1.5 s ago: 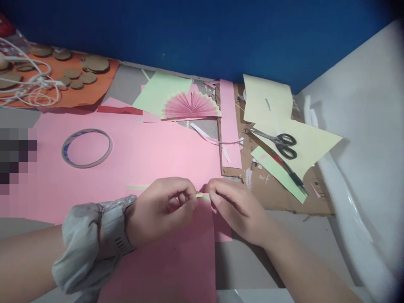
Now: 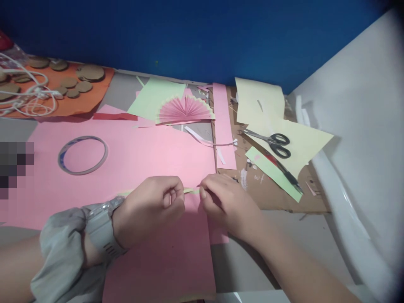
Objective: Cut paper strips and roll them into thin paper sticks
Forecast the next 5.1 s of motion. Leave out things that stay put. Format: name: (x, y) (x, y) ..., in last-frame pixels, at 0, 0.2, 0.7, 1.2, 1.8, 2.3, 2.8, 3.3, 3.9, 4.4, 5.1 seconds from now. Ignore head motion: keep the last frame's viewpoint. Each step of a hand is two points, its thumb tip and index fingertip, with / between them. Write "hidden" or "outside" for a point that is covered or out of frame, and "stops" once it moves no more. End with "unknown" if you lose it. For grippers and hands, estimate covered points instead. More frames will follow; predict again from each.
pink paper sheet with pale yellow edges: (162, 246) (162, 245) (167, 237) (170, 234) (172, 230) (169, 236) (173, 237) (189, 238) (194, 232) (194, 228) (193, 226)
left hand: (178, 198)/(176, 206) (178, 196)/(177, 205) (178, 194)/(177, 202) (176, 195)/(178, 200) (177, 189)/(177, 196) (181, 186)/(180, 195) (176, 247)/(195, 225) (203, 238)/(211, 212) (201, 222)/(198, 187) (199, 220)/(201, 185) (198, 217)/(197, 180)
right hand: (207, 191)/(208, 200) (208, 191)/(209, 199) (210, 189)/(210, 197) (212, 187)/(211, 194) (212, 183)/(213, 189) (205, 185)/(205, 170) (202, 183)/(199, 187) (210, 177)/(205, 180) (206, 175)/(207, 178) (206, 172)/(207, 177) (207, 171)/(207, 176)

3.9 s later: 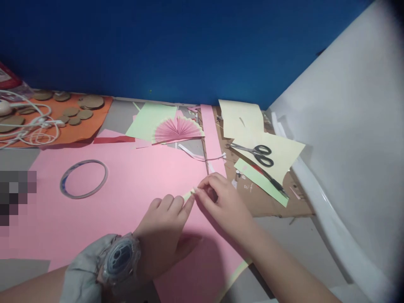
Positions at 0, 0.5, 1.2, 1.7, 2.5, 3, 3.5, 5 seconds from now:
left hand: (198, 235)/(194, 201) (196, 233)/(196, 199) (196, 231)/(192, 194) (199, 232)/(194, 193) (203, 226)/(195, 192) (203, 226)/(195, 192) (202, 225)/(194, 192) (198, 204)/(195, 211)
right hand: (199, 189)/(201, 192) (200, 186)/(201, 191) (200, 185)/(201, 189) (201, 184)/(201, 189) (206, 179)/(207, 178) (205, 179)/(203, 183) (203, 181)/(204, 187) (199, 196)/(198, 204)

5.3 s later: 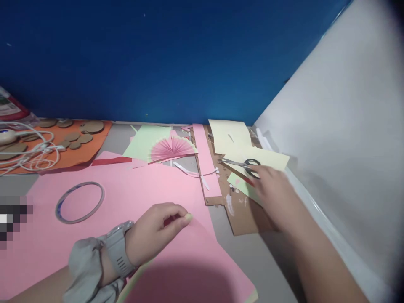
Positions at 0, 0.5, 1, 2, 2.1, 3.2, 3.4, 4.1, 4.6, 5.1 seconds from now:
pink paper sheet with pale yellow edges: (189, 268) (183, 270) (183, 264) (179, 268) (179, 267) (177, 266) (178, 266) (178, 271) (178, 271) (176, 274)
black-handled scissors: (244, 165) (246, 167) (236, 178) (199, 219) (198, 218) (197, 216) (197, 217) (199, 221) stops
left hand: (190, 216)/(186, 228) (187, 210)/(186, 221) (179, 202)/(180, 211) (179, 204)/(180, 215) (179, 204)/(179, 215) (178, 204)/(178, 215) (178, 204)/(179, 214) (179, 207)/(177, 219) stops
right hand: (251, 177)/(244, 171) (255, 172)/(253, 170) unknown

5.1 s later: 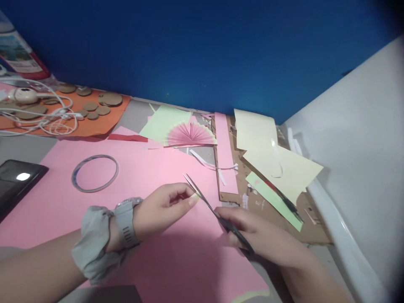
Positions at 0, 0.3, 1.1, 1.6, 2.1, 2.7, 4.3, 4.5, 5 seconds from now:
pink paper sheet with pale yellow edges: (191, 265) (192, 265) (189, 261) (188, 258) (187, 255) (194, 262) (207, 222) (204, 211) (214, 202)
black-handled scissors: (217, 215) (217, 215) (216, 215) (215, 214) (215, 214) (221, 193) (274, 170) (266, 175) (286, 177)
right hand: (215, 239)/(232, 235) (214, 238)/(234, 235) (214, 238)/(232, 236) (217, 236)/(231, 237) (223, 231)/(229, 239) (214, 214)/(222, 219) (246, 180)/(249, 178) (238, 189)/(242, 180) (252, 185)/(254, 177)

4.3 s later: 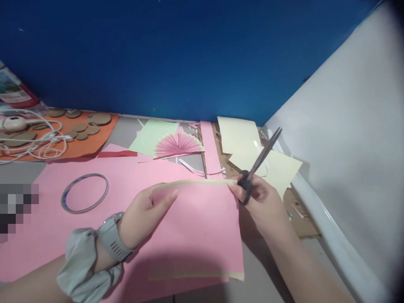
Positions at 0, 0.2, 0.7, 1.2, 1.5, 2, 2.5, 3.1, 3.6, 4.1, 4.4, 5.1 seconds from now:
pink paper sheet with pale yellow edges: (197, 229) (192, 219) (199, 209) (196, 215) (193, 223) (195, 230) (192, 260) (198, 252) (199, 250) (195, 245) (196, 246) (195, 251)
black-handled scissors: (252, 173) (246, 177) (262, 177) (255, 174) (253, 172) (257, 171) (222, 181) (217, 199) (228, 192) (237, 186) (245, 171) (242, 173)
right hand: (228, 184)/(232, 182) (223, 194)/(227, 184) (233, 188)/(235, 181) (229, 185)/(236, 185) (230, 183)/(234, 184) (235, 179)/(239, 181) (217, 192)/(208, 200) (217, 208)/(218, 222) unknown

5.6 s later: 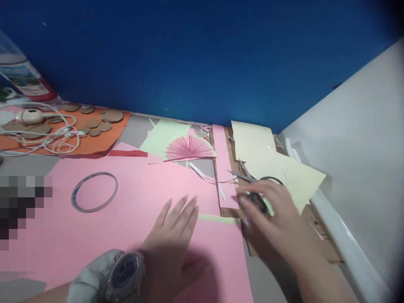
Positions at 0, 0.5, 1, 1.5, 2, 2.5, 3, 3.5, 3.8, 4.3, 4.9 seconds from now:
pink paper sheet with pale yellow edges: (202, 264) (196, 268) (199, 252) (204, 245) (221, 247) (216, 250) (215, 246) (199, 245) (188, 244) (224, 206) (206, 180)
left hand: (205, 263)/(201, 210) (194, 227)/(194, 226) (171, 187)/(169, 191) (172, 188)/(170, 203) (177, 194)/(176, 213) (186, 201)/(184, 207) (186, 200)/(180, 213) (219, 299)/outside (213, 282)/(207, 288) (178, 196)/(161, 165) (165, 187)/(167, 183)
right hand: (243, 202)/(242, 194) (208, 224)/(212, 233) (244, 199)/(246, 211) (249, 190)/(245, 201) (255, 189)/(261, 207) (250, 187)/(247, 201) (245, 190)/(246, 205) (236, 199)/(225, 186) (219, 213)/(215, 190) (266, 191)/(271, 172) (236, 216)/(226, 219)

